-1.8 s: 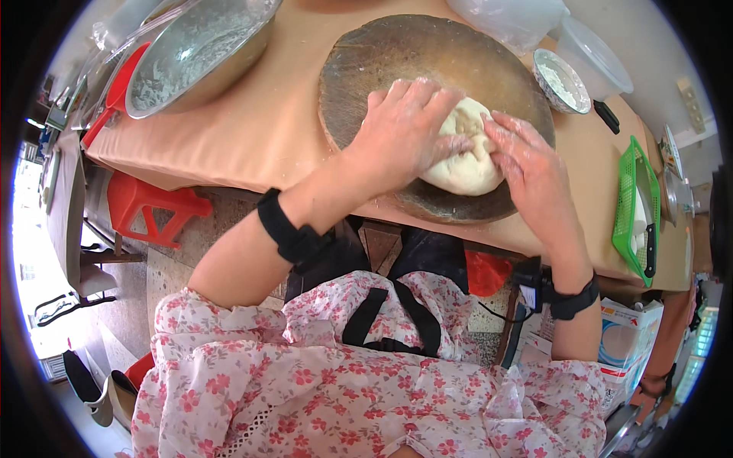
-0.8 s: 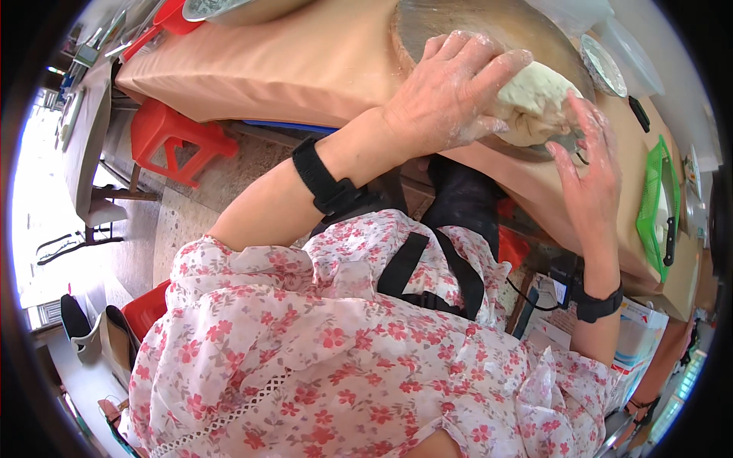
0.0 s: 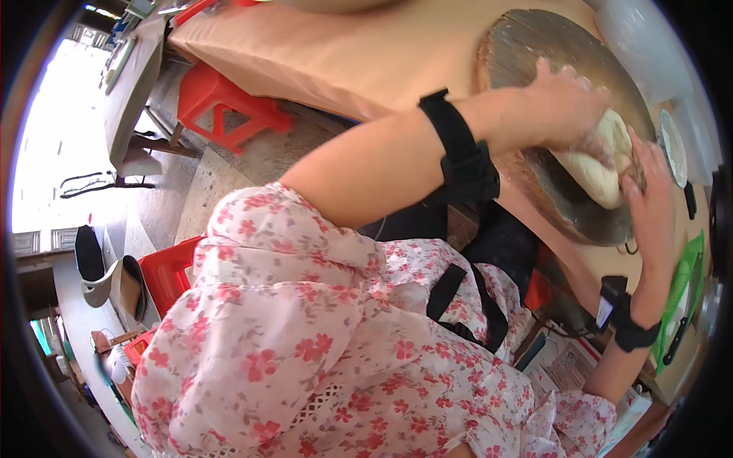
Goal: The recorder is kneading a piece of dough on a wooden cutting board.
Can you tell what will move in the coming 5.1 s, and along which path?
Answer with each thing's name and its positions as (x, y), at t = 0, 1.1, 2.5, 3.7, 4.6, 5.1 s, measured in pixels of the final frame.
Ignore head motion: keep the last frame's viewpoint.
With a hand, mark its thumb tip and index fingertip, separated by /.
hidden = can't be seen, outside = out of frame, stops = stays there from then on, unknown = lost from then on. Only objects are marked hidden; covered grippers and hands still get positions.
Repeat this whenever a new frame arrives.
white dough lump: (600, 158) (607, 195) (595, 163) (588, 159) (596, 164) (583, 167)
left hand: (604, 170)/(597, 104) (592, 197)/(596, 149) (596, 156)/(605, 109) (608, 127)/(604, 100) (595, 146)/(605, 120) (569, 199)/(598, 155)
right hand: (629, 180)/(631, 132) (611, 227)/(642, 175) (616, 168)/(631, 141) (601, 150)/(622, 117) (604, 171)/(623, 134) (589, 204)/(614, 168)

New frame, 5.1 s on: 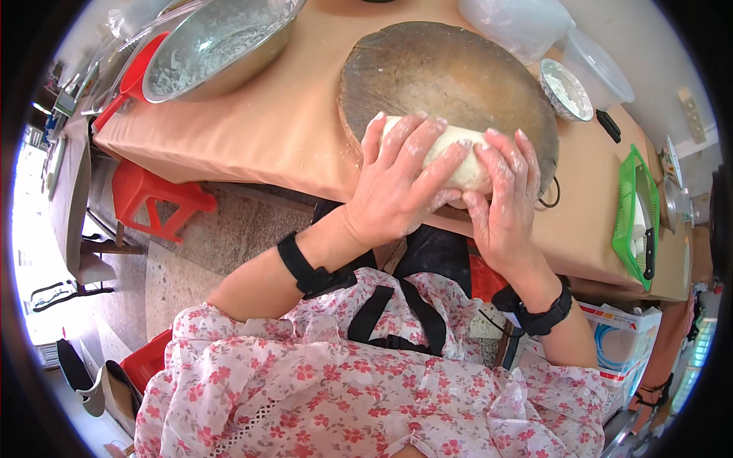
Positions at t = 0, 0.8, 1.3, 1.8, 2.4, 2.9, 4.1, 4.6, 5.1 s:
white dough lump: (449, 158) (459, 130) (465, 168) (463, 145) (463, 146) (448, 173) (458, 140) (459, 111) (482, 123)
left hand: (450, 192)/(458, 141) (458, 107)/(456, 84) (451, 170)/(459, 137) (464, 123)/(461, 100) (461, 126)/(459, 104) (440, 217)/(443, 175) (419, 166)/(446, 102) (440, 147)/(441, 77) (486, 161)/(490, 77)
right hand: (469, 188)/(481, 144) (476, 109)/(474, 92) (462, 192)/(478, 156) (474, 138)/(478, 102) (475, 138)/(481, 105) (449, 222)/(463, 185) (465, 167)/(497, 119) (464, 131)/(462, 82) (469, 129)/(486, 74)

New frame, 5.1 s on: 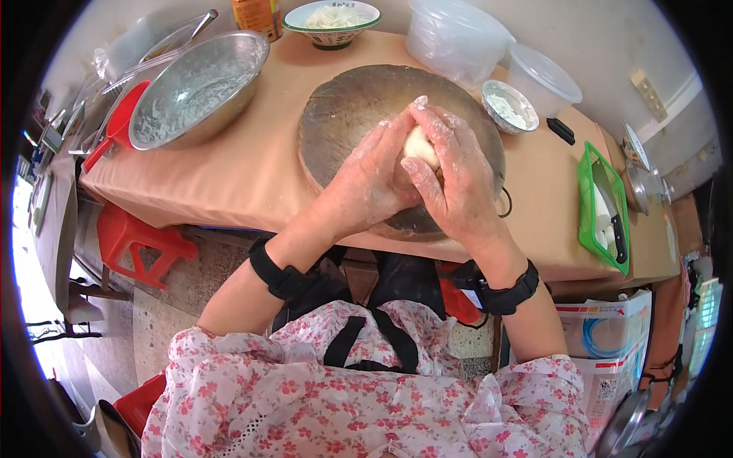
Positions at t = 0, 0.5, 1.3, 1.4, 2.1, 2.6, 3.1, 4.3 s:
white dough lump: (417, 153) (428, 132) (437, 177) (429, 173) (423, 143) (411, 176) (398, 145) (411, 184)
left hand: (428, 187)/(422, 111) (427, 163)/(417, 94) (431, 209)/(433, 138) (434, 213)/(430, 138) (434, 158)/(414, 106) (405, 215)/(411, 145) (349, 157)/(390, 119) (416, 186)/(422, 132)
right hand: (404, 161)/(413, 110) (425, 115)/(422, 86) (444, 175)/(447, 136) (438, 175)/(441, 140) (429, 122)/(437, 106) (412, 216)/(437, 173) (379, 216)/(384, 167) (393, 212)/(413, 145)

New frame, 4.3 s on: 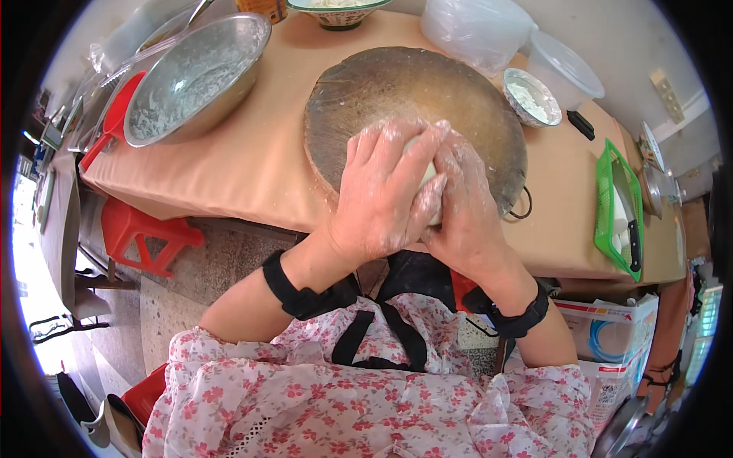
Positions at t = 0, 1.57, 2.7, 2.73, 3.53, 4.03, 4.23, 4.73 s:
white dough lump: (428, 183) (420, 175) (432, 175) (432, 175) (437, 164) (443, 162) (437, 171) (434, 169)
left hand: (433, 185)/(443, 127) (429, 230)/(435, 181) (428, 156)/(411, 122) (431, 159)/(413, 120) (434, 133)/(412, 104) (451, 141)/(444, 110) (429, 158)/(431, 127) (423, 165)/(433, 130)
right hand: (407, 211)/(432, 141) (407, 244)/(431, 185) (451, 160)/(457, 135) (451, 162)/(460, 133) (474, 128)/(469, 117) (467, 138)/(465, 118) (454, 162)/(455, 135) (445, 177)/(448, 140)

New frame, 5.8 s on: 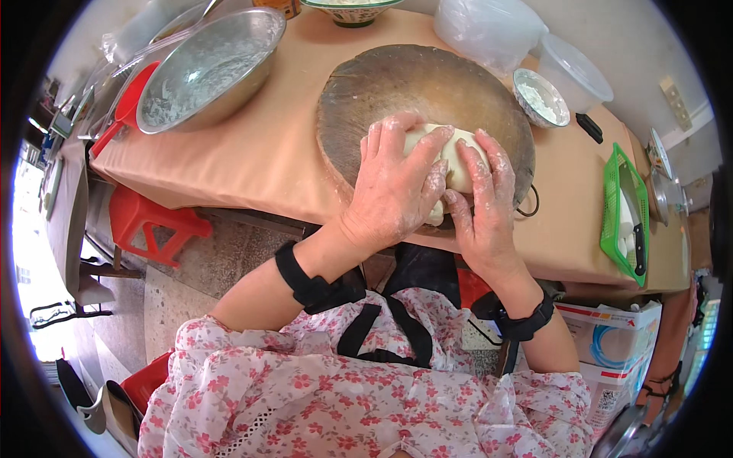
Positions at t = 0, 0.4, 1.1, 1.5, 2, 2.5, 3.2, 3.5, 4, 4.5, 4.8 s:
white dough lump: (444, 167) (431, 157) (428, 166) (416, 157) (443, 148) (412, 155) (437, 149) (439, 145) (431, 162) (431, 166) (461, 147)
left hand: (432, 165)/(443, 126) (421, 120)/(426, 104) (424, 210)/(386, 115) (429, 217)/(388, 120) (450, 198)/(402, 104) (426, 212)/(419, 121) (438, 166)/(431, 100) (445, 144)/(432, 105) (423, 198)/(427, 143) (433, 137)/(421, 126) (468, 136)/(451, 103)
right hand: (452, 190)/(460, 145) (440, 132)/(447, 99) (435, 147)/(455, 125) (412, 162)/(430, 138) (434, 111)/(451, 99) (412, 195)/(427, 141) (443, 129)/(443, 105) (448, 106)/(445, 102) (461, 164)/(463, 129) (455, 167)/(464, 137) (479, 151)/(491, 113)

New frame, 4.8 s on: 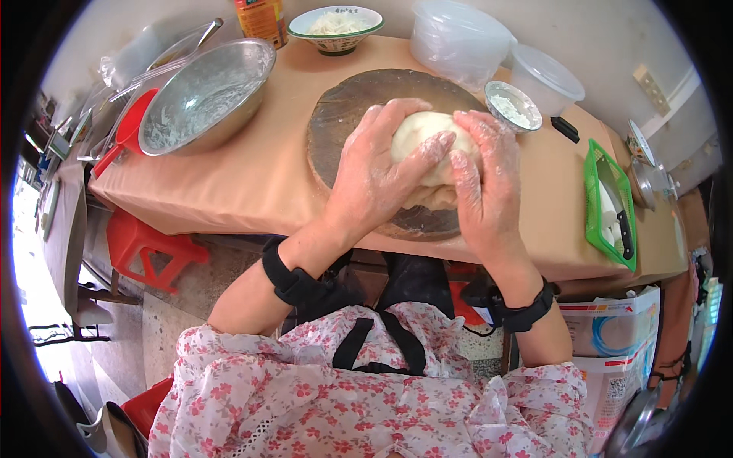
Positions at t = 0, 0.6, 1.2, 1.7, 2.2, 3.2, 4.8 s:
white dough lump: (433, 156) (438, 182) (433, 169) (430, 168) (427, 187) (427, 152) (426, 182)
left hand: (437, 145)/(421, 118) (427, 186)/(428, 147) (433, 149)/(419, 130) (427, 144)/(419, 128) (420, 234)/(431, 171) (422, 142)/(413, 118) (424, 198)/(416, 147)
right hand: (448, 157)/(456, 122) (449, 189)/(447, 151) (445, 151)/(438, 132) (447, 145)/(443, 129) (438, 242)/(441, 175) (436, 145)/(440, 119) (438, 193)/(443, 148)

